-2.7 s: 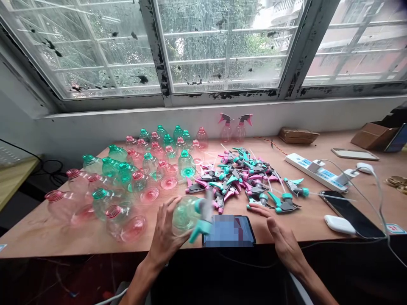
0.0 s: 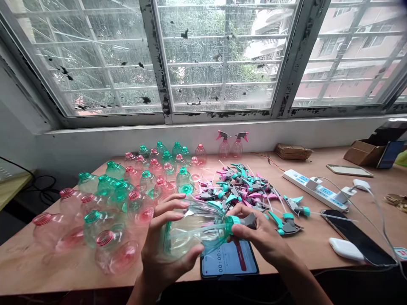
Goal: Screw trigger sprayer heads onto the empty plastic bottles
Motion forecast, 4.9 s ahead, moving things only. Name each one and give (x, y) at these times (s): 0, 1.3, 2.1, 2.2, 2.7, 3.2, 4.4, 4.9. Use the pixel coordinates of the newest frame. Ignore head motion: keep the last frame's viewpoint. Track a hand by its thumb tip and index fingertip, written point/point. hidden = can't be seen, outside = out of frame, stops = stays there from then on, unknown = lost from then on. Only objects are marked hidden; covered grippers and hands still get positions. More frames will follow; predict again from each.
green spray bottle with teal trigger head: (198, 232) (247, 147) stops
clear pink plastic bottle: (169, 191) (169, 191) (173, 193) (175, 201) (197, 210) (201, 212) (199, 208) (201, 206)
pink and grey trigger sprayer head: hidden hidden hidden hidden (253, 181) (289, 196) (265, 196) (253, 198)
left hand: (203, 245)/(187, 216) (175, 197)/(155, 183) (182, 200)/(164, 185) (189, 205)/(175, 188) (204, 218)/(197, 195) (207, 219)/(199, 195) (205, 215)/(195, 191) (207, 218)/(192, 191)
right hand: (232, 228)/(231, 224) (245, 131)/(257, 132) (253, 200)/(249, 198) (247, 198)/(242, 194) (252, 183)/(251, 174) (277, 193)/(289, 174) (258, 193)/(257, 178) (246, 199)/(242, 182)

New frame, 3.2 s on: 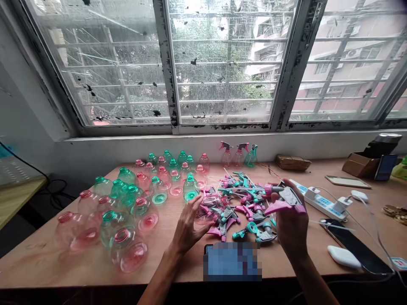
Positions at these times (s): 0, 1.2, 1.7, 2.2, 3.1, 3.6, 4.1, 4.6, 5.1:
clear pink plastic bottle: (206, 214) (205, 211) (207, 209) (210, 210) (223, 234) (225, 235) stops
pink and grey trigger sprayer head: (284, 199) (264, 200) (254, 202) (255, 217) (256, 245) (258, 246) stops
left hand: (211, 221)/(205, 198) (210, 218)/(201, 195) (212, 221)/(199, 194) (212, 227)/(196, 198) (215, 246)/(207, 217) (217, 250)/(209, 218) (221, 255)/(209, 220) (215, 248)/(212, 222) (217, 252)/(210, 220)
right hand: (274, 196)/(284, 180) (258, 197)/(257, 184) (247, 202)/(244, 188) unknown

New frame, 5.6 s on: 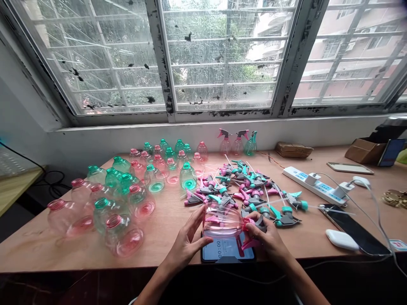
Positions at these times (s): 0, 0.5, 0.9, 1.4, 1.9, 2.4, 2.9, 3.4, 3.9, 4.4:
left hand: (211, 238)/(205, 206) (213, 241)/(203, 205) (213, 240)/(201, 203) (213, 242)/(202, 204) (215, 247)/(200, 205) (217, 251)/(202, 206) (216, 250)/(203, 206) (209, 243)/(204, 206) (210, 248)/(201, 207) (210, 244)/(200, 207)

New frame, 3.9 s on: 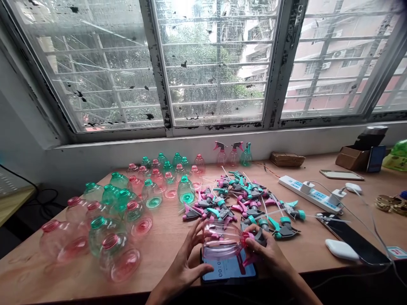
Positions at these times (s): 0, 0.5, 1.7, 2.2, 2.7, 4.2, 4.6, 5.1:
left hand: (210, 266)/(201, 221) (210, 262)/(200, 221) (212, 265)/(202, 222) (211, 262)/(202, 222) (210, 259)/(203, 223) (209, 257)/(202, 222) (207, 253)/(202, 222) (214, 266)/(201, 221)

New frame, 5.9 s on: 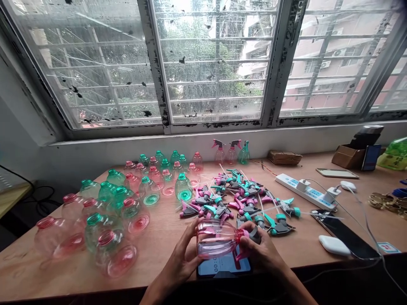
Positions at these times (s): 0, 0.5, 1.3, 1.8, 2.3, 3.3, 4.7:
left hand: (206, 255)/(198, 219) (208, 257)/(197, 217) (204, 250)/(198, 218) (207, 255)/(195, 216) (208, 260)/(196, 218) (209, 260)/(200, 219) (209, 265)/(196, 217)

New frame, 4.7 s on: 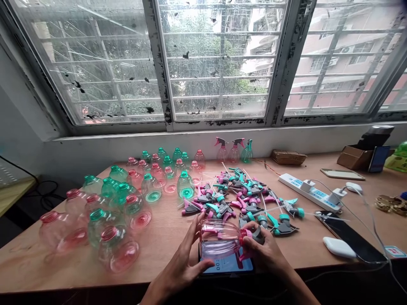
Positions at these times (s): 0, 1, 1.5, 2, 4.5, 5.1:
clear pink plastic bottle: (220, 238) (222, 250) (219, 247) (220, 239) (210, 156) (211, 153)
pink and grey trigger sprayer head: (253, 240) (259, 251) (258, 269) (262, 272) (212, 145) (213, 143)
left hand: (211, 263)/(198, 215) (208, 268)/(204, 228) (203, 261)/(206, 236) (202, 265)/(199, 241) (189, 237)/(190, 226) (152, 246)/(147, 242)
right hand: (243, 238)/(245, 234) (247, 245)/(246, 246) (243, 243)/(246, 258) (246, 236)/(244, 253) (210, 149)/(214, 143) (234, 207)/(231, 191)

